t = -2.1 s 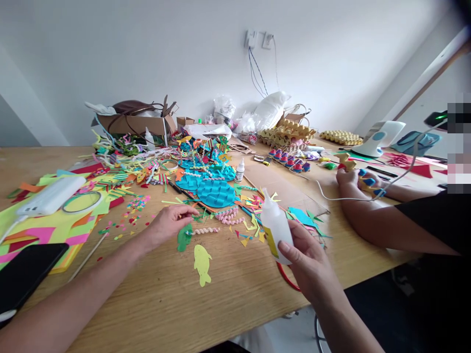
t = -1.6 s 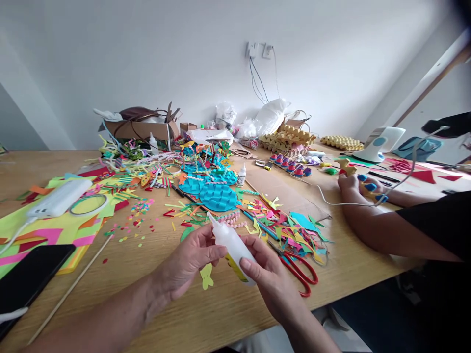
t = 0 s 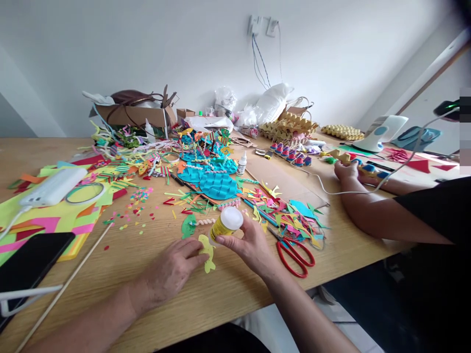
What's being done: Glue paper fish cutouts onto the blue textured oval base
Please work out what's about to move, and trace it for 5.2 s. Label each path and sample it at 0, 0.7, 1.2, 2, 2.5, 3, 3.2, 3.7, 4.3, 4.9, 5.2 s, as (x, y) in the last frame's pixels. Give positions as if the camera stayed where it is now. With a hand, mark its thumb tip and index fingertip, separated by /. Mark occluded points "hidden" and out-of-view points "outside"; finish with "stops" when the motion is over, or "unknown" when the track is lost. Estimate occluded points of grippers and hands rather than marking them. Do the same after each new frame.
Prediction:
white glue bottle with yellow label: (226, 224) (221, 223) (220, 223) (217, 224) stops
right hand: (215, 237)/(219, 224) (211, 234)/(217, 224) (209, 235)/(215, 228) (208, 240)/(210, 229) (207, 239)/(213, 225) (205, 238)/(211, 225) (203, 239)/(208, 227) (202, 239)/(205, 227) (202, 240)/(206, 228) (203, 241)/(207, 224) (203, 238)/(210, 224)

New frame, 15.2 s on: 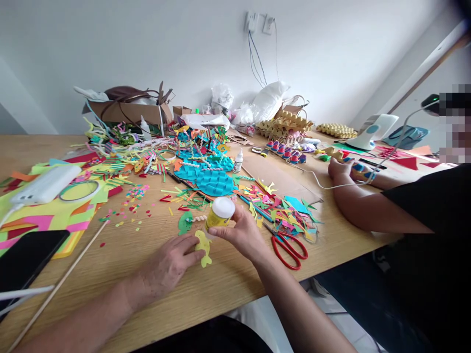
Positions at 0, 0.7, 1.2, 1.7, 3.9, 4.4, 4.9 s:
white glue bottle with yellow label: (219, 214) (236, 212) (232, 216) (237, 220) (243, 179) stops
left hand: (195, 257)/(206, 258) (187, 254)/(203, 259) (212, 231)/(219, 208) (219, 228)/(230, 215) unknown
right hand: (208, 230)/(212, 214) (243, 206)/(240, 202) (236, 215)/(234, 206) (236, 225)/(237, 210) (244, 185)/(248, 180) (243, 184)/(248, 179) (248, 176)/(247, 171)

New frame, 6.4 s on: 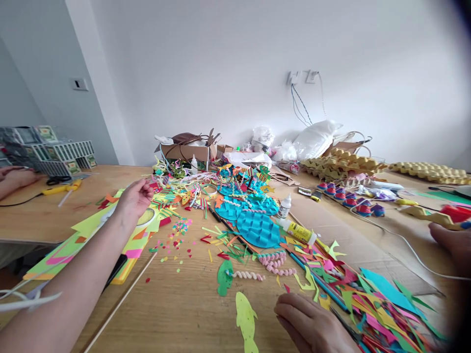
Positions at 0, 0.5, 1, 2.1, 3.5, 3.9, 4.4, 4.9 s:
teal curled paper strip: hidden hidden hidden hidden hidden (275, 236) (270, 266) (272, 271)
left hand: (147, 178)/(151, 176) (159, 170)/(163, 170) unknown

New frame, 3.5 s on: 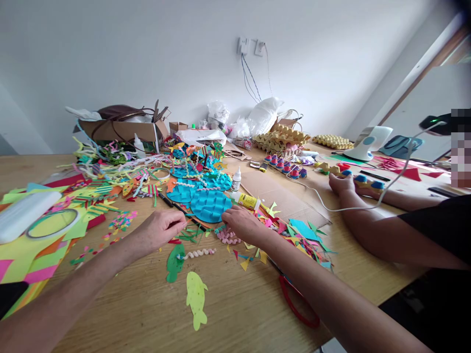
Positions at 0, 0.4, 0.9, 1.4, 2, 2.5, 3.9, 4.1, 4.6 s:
teal curled paper strip: hidden (225, 209) (214, 241) (214, 246) (221, 271) (216, 277) hidden hidden (200, 286)
left hand: (187, 223)/(177, 233) (194, 221)/(192, 229) (206, 242)/(210, 242) (195, 246)/(195, 244) (214, 272)/(213, 273) (215, 279)/(218, 281) (208, 279)/(207, 298) (204, 279)/(209, 290) (180, 286)/(196, 287)
right hand: (227, 224)/(225, 226) (233, 214)/(230, 214) (223, 245)/(222, 245) (238, 256)/(235, 244) (217, 283)/(216, 270) (221, 274)/(218, 278) (209, 281)/(212, 289) (209, 279)/(210, 286) (206, 285)/(206, 289)

